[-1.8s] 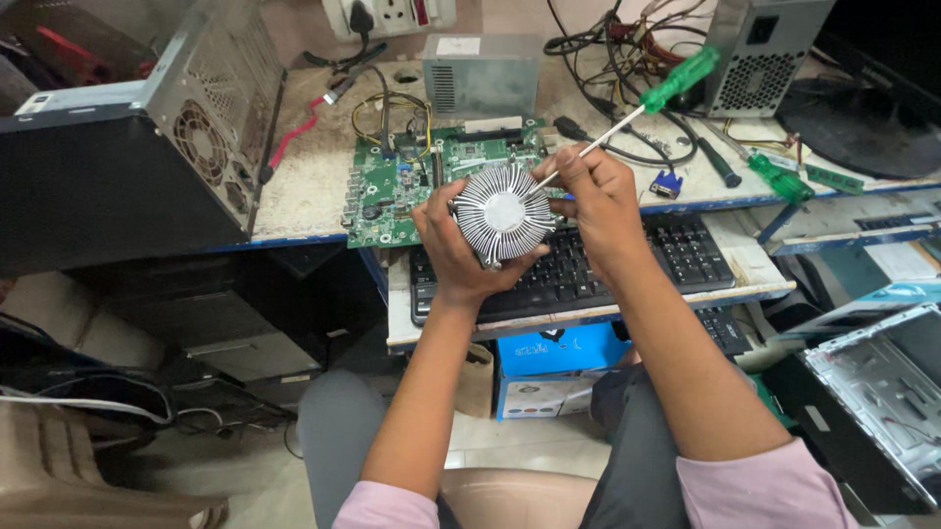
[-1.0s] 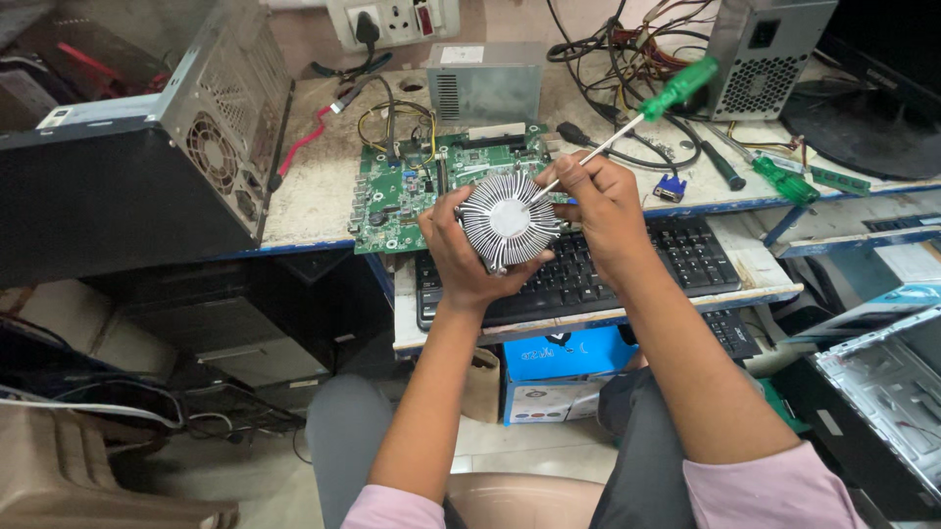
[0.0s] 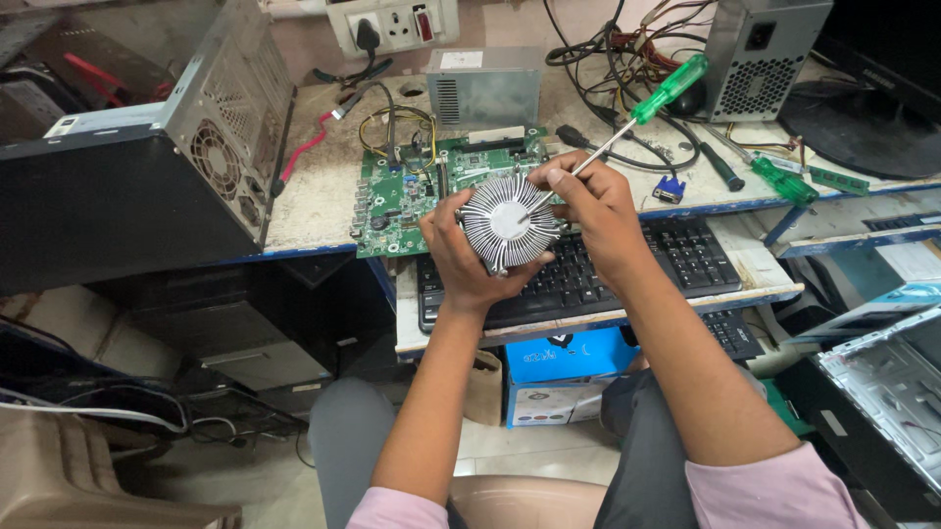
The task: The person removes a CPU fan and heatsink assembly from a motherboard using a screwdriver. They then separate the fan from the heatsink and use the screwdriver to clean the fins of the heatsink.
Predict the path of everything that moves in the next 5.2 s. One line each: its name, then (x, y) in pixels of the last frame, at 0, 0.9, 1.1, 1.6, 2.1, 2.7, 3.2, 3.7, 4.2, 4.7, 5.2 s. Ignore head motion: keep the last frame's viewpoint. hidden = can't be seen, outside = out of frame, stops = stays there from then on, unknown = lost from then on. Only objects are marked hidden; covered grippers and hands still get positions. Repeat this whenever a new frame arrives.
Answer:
long green-handled screwdriver: (622, 131) (625, 131) (620, 119) (624, 129) (618, 117) (634, 130) (632, 128) (637, 140) (640, 141) (637, 134) (635, 128)

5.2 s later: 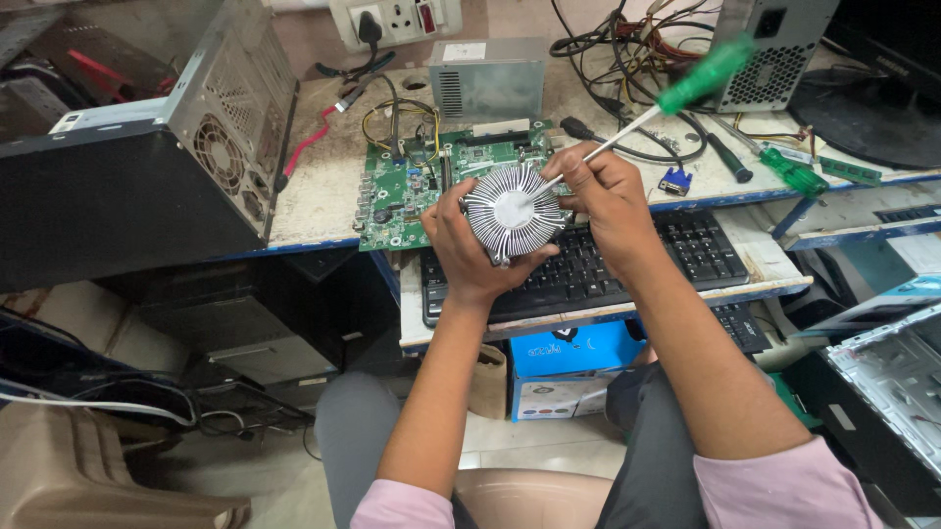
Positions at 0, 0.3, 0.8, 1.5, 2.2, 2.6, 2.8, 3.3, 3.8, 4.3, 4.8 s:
long green-handled screwdriver: (643, 119) (651, 126) (639, 116) (644, 128) (634, 117) (639, 122) (634, 116) (638, 121) (650, 139) (629, 109) (629, 109)

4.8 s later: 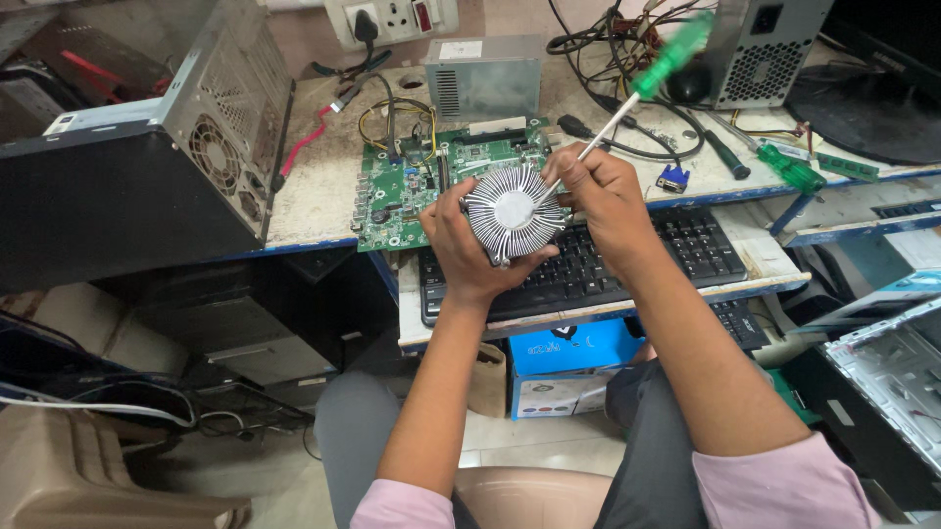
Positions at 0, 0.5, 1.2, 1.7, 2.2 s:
long green-handled screwdriver: (626, 106) (625, 106) (635, 120) (639, 126) (639, 133)

